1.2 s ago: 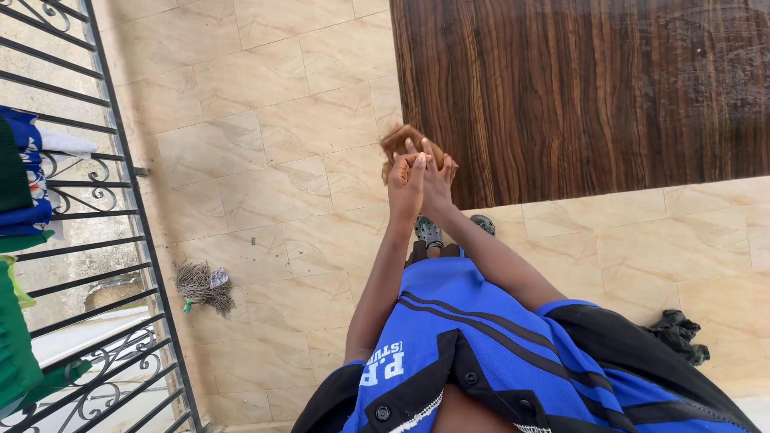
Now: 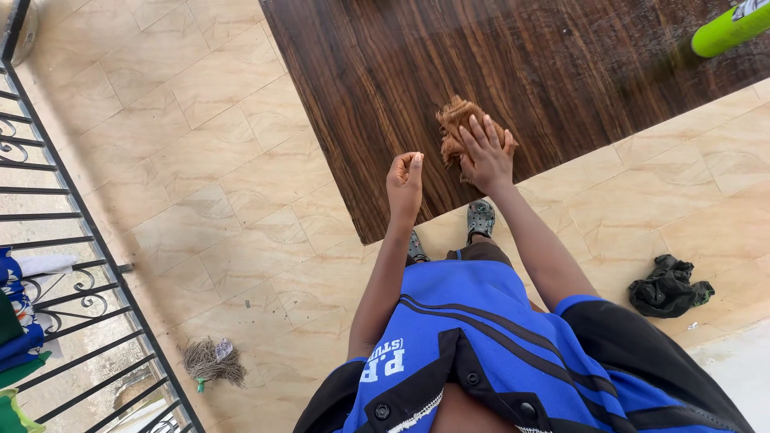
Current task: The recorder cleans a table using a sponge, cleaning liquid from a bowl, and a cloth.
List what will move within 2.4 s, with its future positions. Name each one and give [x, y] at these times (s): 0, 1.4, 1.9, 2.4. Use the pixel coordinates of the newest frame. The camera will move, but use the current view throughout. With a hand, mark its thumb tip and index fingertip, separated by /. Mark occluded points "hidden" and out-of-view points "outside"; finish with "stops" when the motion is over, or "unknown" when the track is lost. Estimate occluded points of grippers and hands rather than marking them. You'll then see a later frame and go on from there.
brown cloth: [469, 132] [485, 118] [506, 69] [505, 79]
left hand: [417, 156]/[422, 157] [496, 105]/[489, 97] [473, 102]/[451, 85] [466, 110]/[440, 93]
right hand: [464, 156]/[462, 128] [487, 160]/[476, 137] [507, 93]/[503, 63] [493, 102]/[493, 73]

